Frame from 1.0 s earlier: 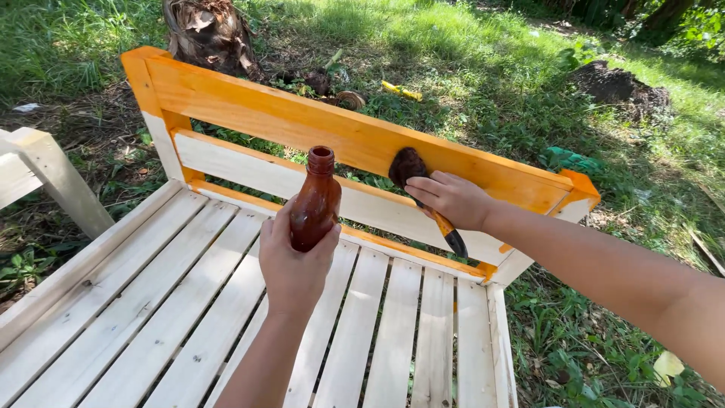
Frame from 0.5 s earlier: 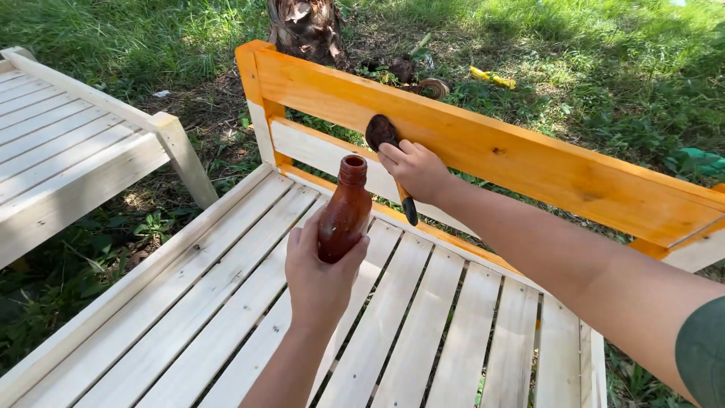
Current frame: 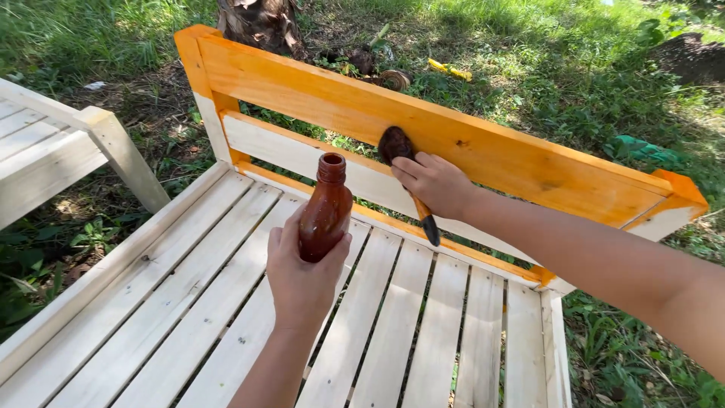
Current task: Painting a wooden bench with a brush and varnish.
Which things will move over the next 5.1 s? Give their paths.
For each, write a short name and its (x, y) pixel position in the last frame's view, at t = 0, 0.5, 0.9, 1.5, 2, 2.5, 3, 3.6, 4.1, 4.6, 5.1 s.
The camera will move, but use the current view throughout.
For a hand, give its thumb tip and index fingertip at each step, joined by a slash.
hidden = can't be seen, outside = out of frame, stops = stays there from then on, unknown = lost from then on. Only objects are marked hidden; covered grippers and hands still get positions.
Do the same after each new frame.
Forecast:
brown glass varnish bottle: (325, 210) (309, 209) (426, 205) (534, 225) (537, 207) (534, 207) (536, 211) (547, 214) (548, 215) (545, 210) (543, 203)
paintbrush with orange and black handle: (412, 185) (370, 161) (570, 231) (658, 251) (625, 262) (662, 226) (650, 247) (638, 260) (667, 254) (631, 258) (630, 257)
left hand: (346, 239)/(310, 204) (334, 242)/(300, 204) (448, 240)/(420, 199) (563, 254)/(525, 217) (561, 241)/(526, 204) (557, 241)/(529, 207) (555, 242)/(528, 206) (565, 249)/(540, 210) (563, 248)/(538, 210) (564, 244)/(533, 208) (560, 240)/(531, 204)
right hand: (412, 189)/(394, 171) (378, 164)/(361, 153) (557, 243)/(556, 218) (644, 245)/(649, 236) (610, 268)/(615, 260) (637, 229)/(645, 221) (635, 250)/(637, 240) (621, 258)/(629, 254) (639, 254)/(647, 246) (617, 265)/(621, 257) (613, 269)/(615, 258)

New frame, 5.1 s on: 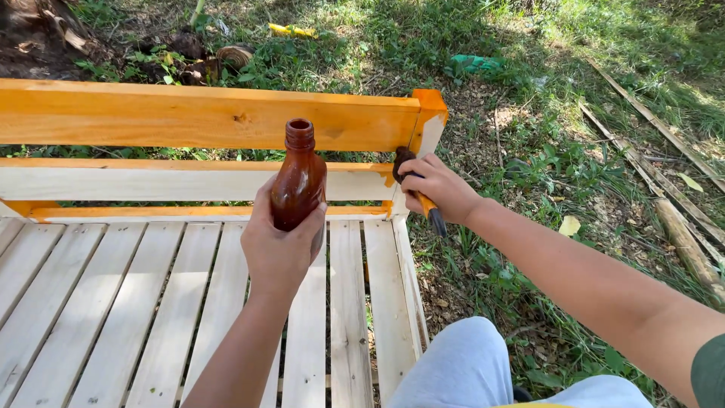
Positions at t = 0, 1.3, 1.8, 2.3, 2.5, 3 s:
paintbrush with orange and black handle: (419, 193) (432, 193) (451, 145) (438, 146) (409, 172) (417, 187)
right hand: (412, 207)/(408, 198) (421, 201)/(421, 194) (432, 161)/(433, 157) (413, 145)/(414, 132) (398, 181)/(391, 164) (409, 196)/(397, 182)

